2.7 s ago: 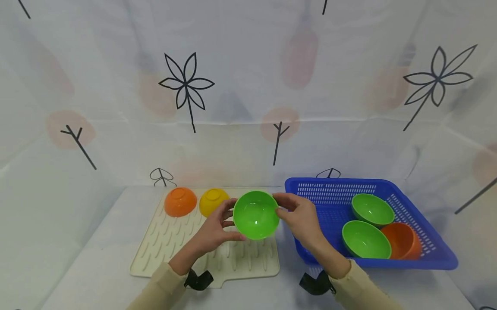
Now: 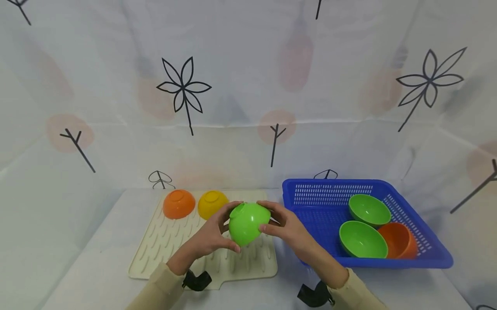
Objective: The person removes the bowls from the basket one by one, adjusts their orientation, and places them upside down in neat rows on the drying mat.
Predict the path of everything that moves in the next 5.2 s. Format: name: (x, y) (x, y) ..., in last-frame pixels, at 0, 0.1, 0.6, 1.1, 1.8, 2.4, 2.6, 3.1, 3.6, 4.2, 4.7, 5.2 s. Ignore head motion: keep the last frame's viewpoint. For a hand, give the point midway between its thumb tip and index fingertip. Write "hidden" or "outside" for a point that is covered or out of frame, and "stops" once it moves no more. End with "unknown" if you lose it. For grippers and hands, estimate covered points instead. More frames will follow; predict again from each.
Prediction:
green plastic bowl: (248, 223) (248, 223) (247, 221) (245, 220) (246, 216) (246, 206) stops
left hand: (250, 223) (249, 223) (250, 222) (250, 220) (249, 216) (251, 207) (252, 204) stops
right hand: (265, 215) (265, 214) (264, 216) (260, 220) (263, 217) (264, 211) (265, 207) (264, 203) (264, 204) (266, 205) (260, 200) (265, 196)

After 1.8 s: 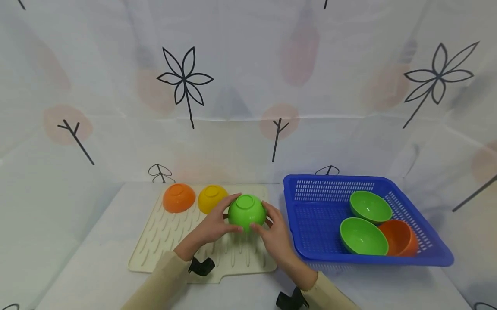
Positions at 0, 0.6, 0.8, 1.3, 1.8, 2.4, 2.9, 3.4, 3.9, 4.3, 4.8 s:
green plastic bowl: (247, 212) (247, 201) stops
left hand: (249, 212) (252, 202) stops
right hand: (263, 213) (265, 207) (265, 203) (265, 199) (265, 200) (267, 201) (261, 196) (267, 193) (318, 175) (343, 183) (351, 217)

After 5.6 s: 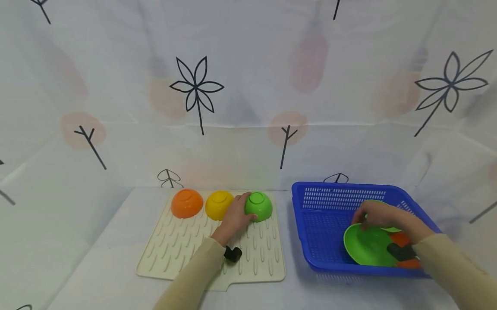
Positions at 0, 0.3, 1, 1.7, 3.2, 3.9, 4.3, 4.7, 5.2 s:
green plastic bowl: (369, 245) (356, 240) (337, 225) (327, 223) (271, 231) (262, 230) (263, 229) (264, 226) (260, 224)
left hand: (261, 206) (261, 205) (261, 204) (263, 202) (266, 231) (257, 230) (256, 231) (256, 228) (253, 227)
right hand: (366, 229) (361, 226) (350, 216) (343, 212) (291, 220) (284, 222) (286, 222) (287, 220) (288, 217)

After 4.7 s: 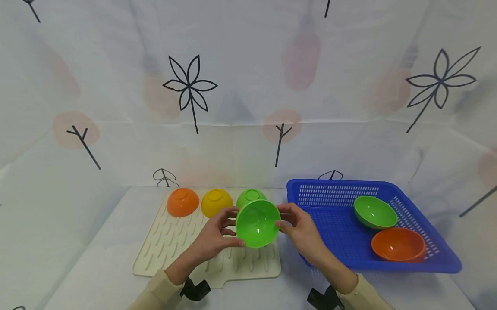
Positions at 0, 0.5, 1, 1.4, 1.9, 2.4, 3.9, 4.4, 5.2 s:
green plastic bowl: (258, 224) (253, 222) (251, 223) (251, 223) (252, 227) (252, 228) (229, 234) (209, 232) (188, 227)
left hand: (251, 226) (248, 225) (250, 230) (252, 231) (252, 226) (254, 228) (236, 237) (215, 232) (193, 228)
right hand: (282, 218) (282, 214) (274, 216) (273, 215) (273, 216) (273, 216) (252, 238) (232, 235) (207, 236)

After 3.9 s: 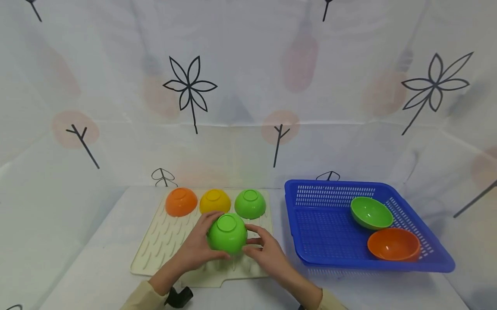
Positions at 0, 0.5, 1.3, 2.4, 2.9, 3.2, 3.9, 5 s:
green plastic bowl: (228, 233) (208, 230) (187, 225) (174, 235) stops
left hand: (235, 236) (213, 231) (191, 228) (178, 237) stops
right hand: (250, 237) (231, 234) (205, 235) (195, 240) (218, 220) (250, 202) (355, 168) (379, 206)

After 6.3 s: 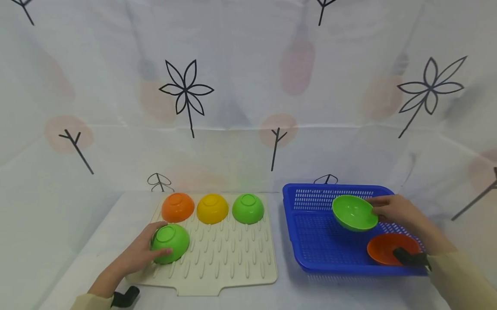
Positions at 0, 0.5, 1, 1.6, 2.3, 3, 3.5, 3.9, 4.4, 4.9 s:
green plastic bowl: (355, 213) (349, 210) (332, 210) (299, 229) (267, 233) (259, 232) (254, 229) (253, 227) (249, 225) (251, 228)
left hand: (176, 237) (178, 228) (197, 223) (225, 226) (254, 235) (252, 231) (247, 231) (245, 231) (245, 231) (250, 236)
right hand: (378, 208) (370, 204) (352, 202) (317, 218) (288, 222) (281, 222) (278, 220) (279, 217) (277, 215) (275, 217)

